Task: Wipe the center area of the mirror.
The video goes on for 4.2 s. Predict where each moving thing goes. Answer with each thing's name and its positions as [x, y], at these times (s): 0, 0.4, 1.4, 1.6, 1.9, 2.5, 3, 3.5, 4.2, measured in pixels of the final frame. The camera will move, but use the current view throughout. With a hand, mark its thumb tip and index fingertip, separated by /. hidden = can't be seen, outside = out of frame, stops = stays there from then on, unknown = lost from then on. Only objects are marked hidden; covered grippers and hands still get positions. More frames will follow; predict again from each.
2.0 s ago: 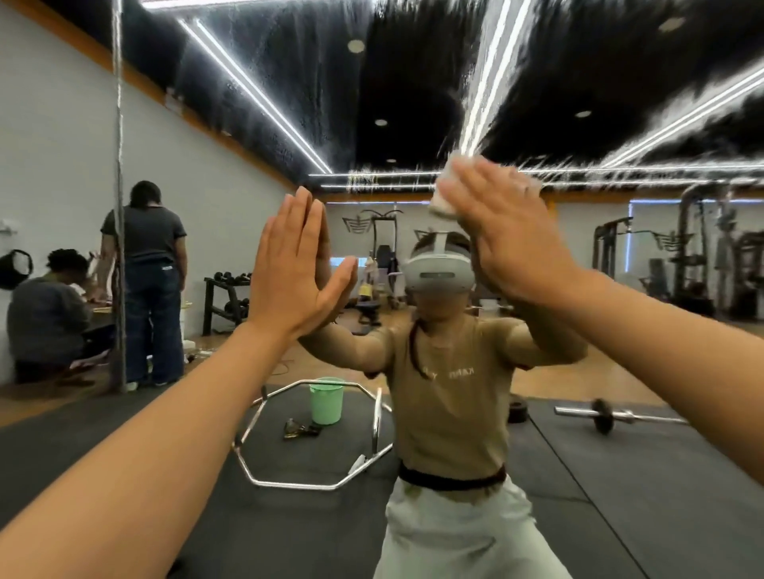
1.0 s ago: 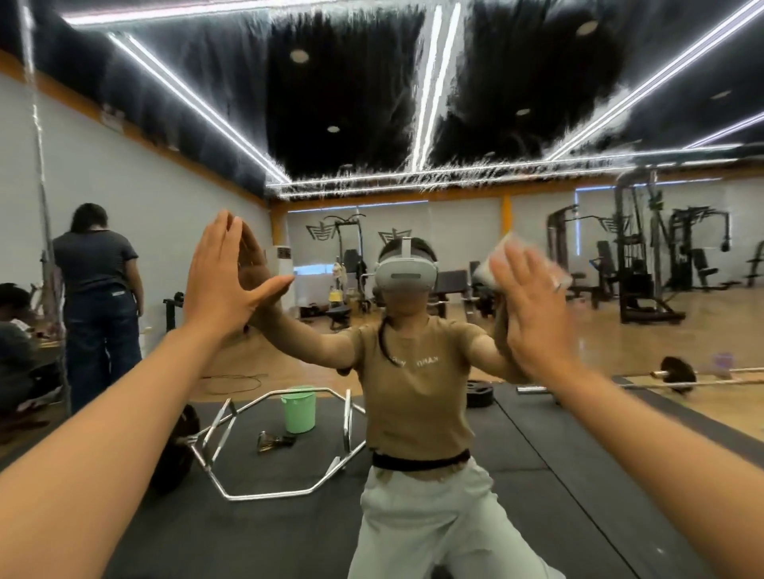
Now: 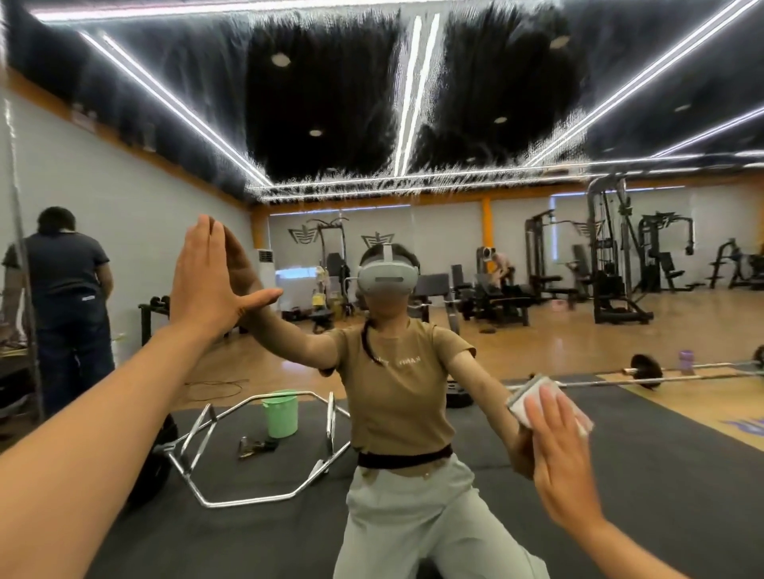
white folded cloth: [547, 408] [532, 265] [424, 383] [414, 500] [382, 281] [322, 436] [304, 380] [326, 452] [407, 547]
left hand: [279, 293]/[213, 220] [278, 295]/[211, 224] [279, 294]/[211, 222] [279, 293]/[210, 222] [281, 291]/[210, 220] [281, 290]/[211, 219] [245, 293]/[211, 241] [255, 556]/[239, 504] [294, 542]/[237, 504]
right hand: [535, 435]/[525, 390] [523, 293]/[514, 250] [434, 423]/[402, 377] [432, 537]/[384, 504] [388, 311]/[360, 269] [342, 462]/[293, 446] [315, 412]/[268, 379] [336, 473]/[297, 451] [434, 572]/[379, 548]

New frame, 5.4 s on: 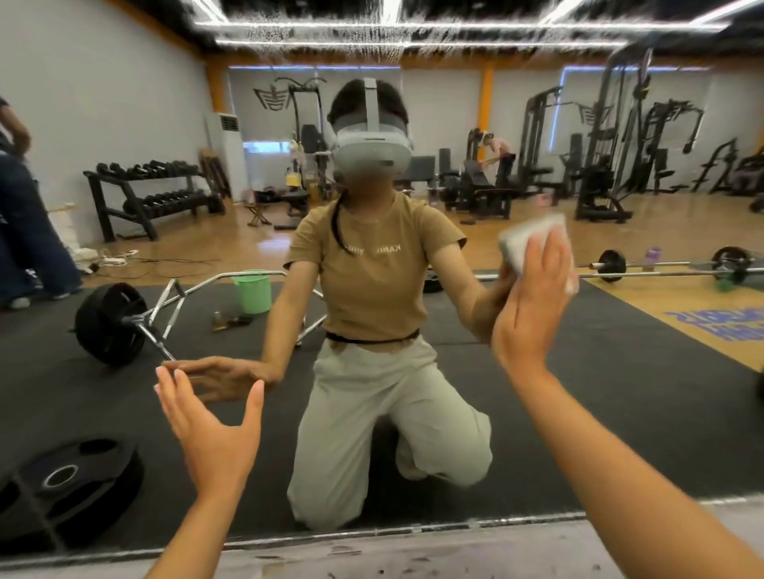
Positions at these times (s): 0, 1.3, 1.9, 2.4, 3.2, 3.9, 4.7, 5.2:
white folded cloth: [537, 251] [521, 411] [459, 497] [417, 360] [336, 322] [264, 325] [252, 423] [244, 455]
left hand: [257, 384]/[174, 367] [258, 383]/[174, 366] [254, 384]/[172, 371] [255, 398]/[173, 368] [219, 425]/[180, 376] [198, 431]/[184, 383] [193, 432]/[182, 387] [184, 430]/[180, 387]
right hand: [523, 275]/[535, 235] [503, 433]/[512, 394] [486, 519]/[434, 490] [415, 389]/[398, 352] [334, 352]/[315, 313] [279, 348]/[241, 316] [271, 441]/[229, 415] [263, 482]/[213, 459]

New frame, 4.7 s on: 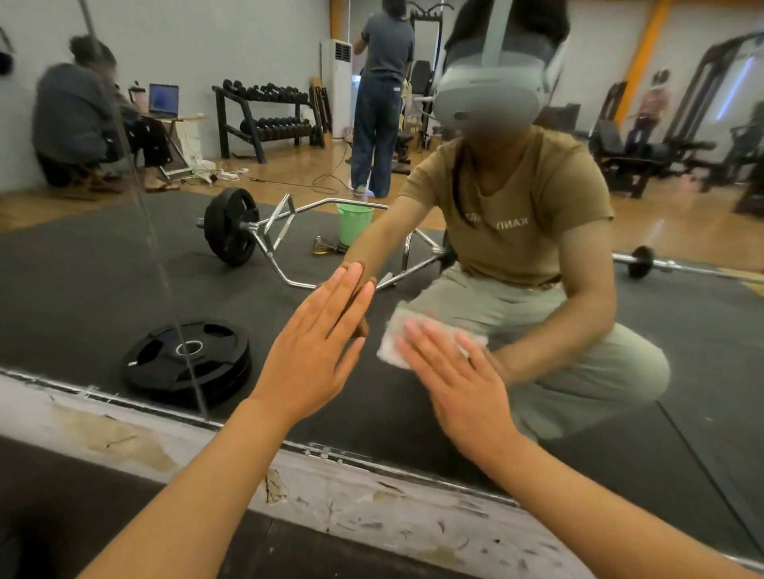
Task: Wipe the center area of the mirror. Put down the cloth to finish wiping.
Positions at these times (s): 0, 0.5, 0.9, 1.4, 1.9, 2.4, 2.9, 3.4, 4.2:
white folded cloth: [427, 341] [398, 376] [405, 451] [513, 343] [521, 310] outside hidden hidden hidden
left hand: [359, 334]/[362, 279] [353, 329]/[359, 279] [358, 337]/[359, 279] [376, 346]/[362, 281] [395, 363]/[374, 300] unknown
right hand: [442, 369]/[407, 326] [413, 411]/[369, 371] [432, 473]/[389, 439] [533, 365]/[500, 326] [557, 347]/[536, 299] outside unknown

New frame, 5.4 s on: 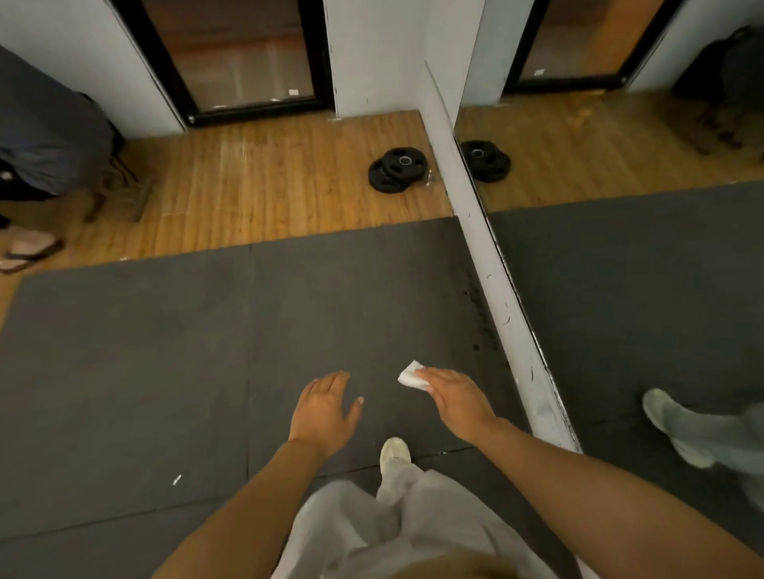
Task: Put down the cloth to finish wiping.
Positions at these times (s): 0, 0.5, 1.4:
white folded cloth: [415, 376] [401, 221] [400, 51]
left hand: [363, 392]/[345, 370] [361, 214]/[355, 206] [379, 46]/[375, 55]
right hand: [432, 392]/[420, 372] [411, 230]/[406, 213] [408, 55]/[403, 49]

